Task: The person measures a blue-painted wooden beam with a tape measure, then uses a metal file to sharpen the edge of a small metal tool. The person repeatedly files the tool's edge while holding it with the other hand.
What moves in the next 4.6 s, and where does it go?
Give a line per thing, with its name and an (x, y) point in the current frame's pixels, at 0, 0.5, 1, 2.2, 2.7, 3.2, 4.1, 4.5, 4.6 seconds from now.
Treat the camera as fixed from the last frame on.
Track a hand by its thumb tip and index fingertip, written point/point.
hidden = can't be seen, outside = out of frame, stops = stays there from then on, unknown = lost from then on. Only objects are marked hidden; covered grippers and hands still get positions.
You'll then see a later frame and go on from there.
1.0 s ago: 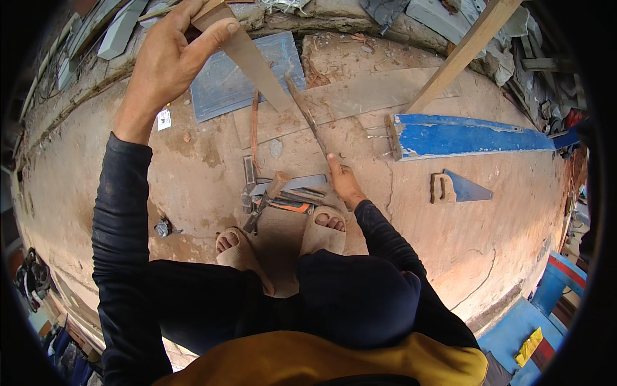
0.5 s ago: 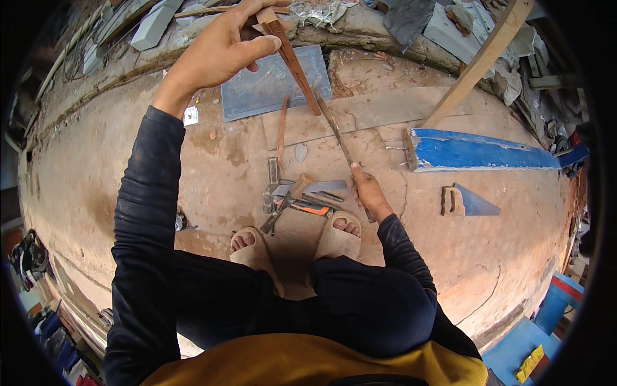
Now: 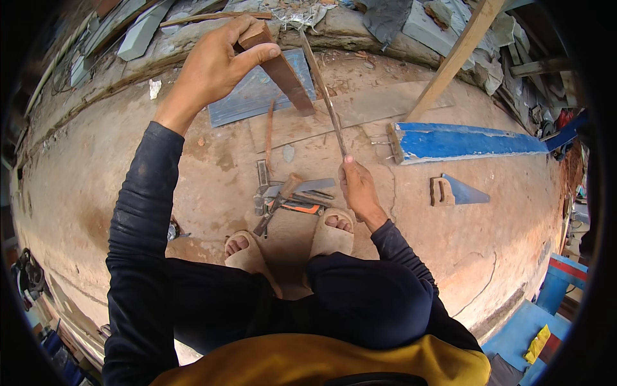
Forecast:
long rusty machete: (324, 94) (333, 73) (391, 75) (386, 74) (347, 65) (353, 67) (323, 90) (318, 110) (316, 103)
left hand: (274, 50)/(260, 36) (268, 66)/(253, 49) (277, 63)/(262, 44) (280, 45)/(262, 23) (269, 40)/(254, 31) (266, 45)/(249, 22) (283, 42)/(265, 17) (270, 38)/(254, 16) (268, 37)/(251, 15)
right hand: (352, 157)/(347, 179) (351, 143)/(344, 168) (359, 136)/(348, 161) (358, 135)/(350, 159) (376, 129)/(360, 153) (356, 135)/(347, 152) (344, 140)/(344, 167) (344, 144)/(343, 168) (340, 144)/(342, 167)

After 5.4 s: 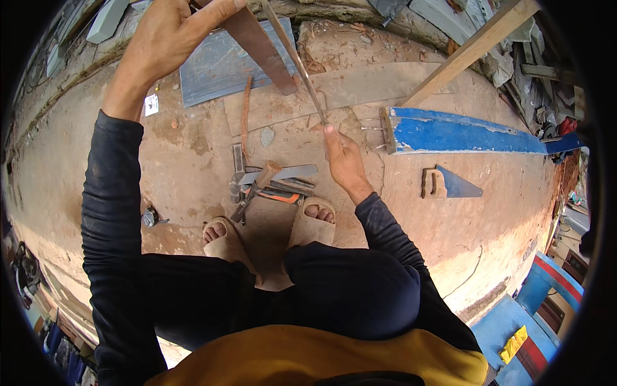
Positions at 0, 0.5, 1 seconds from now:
long rusty machete: (299, 66) (360, 67) (303, 93)
left hand: (237, 5)/outside (208, 14)/outside outside
right hand: (331, 132)/(326, 148) (338, 144)/(331, 163) (330, 132)/(329, 159)

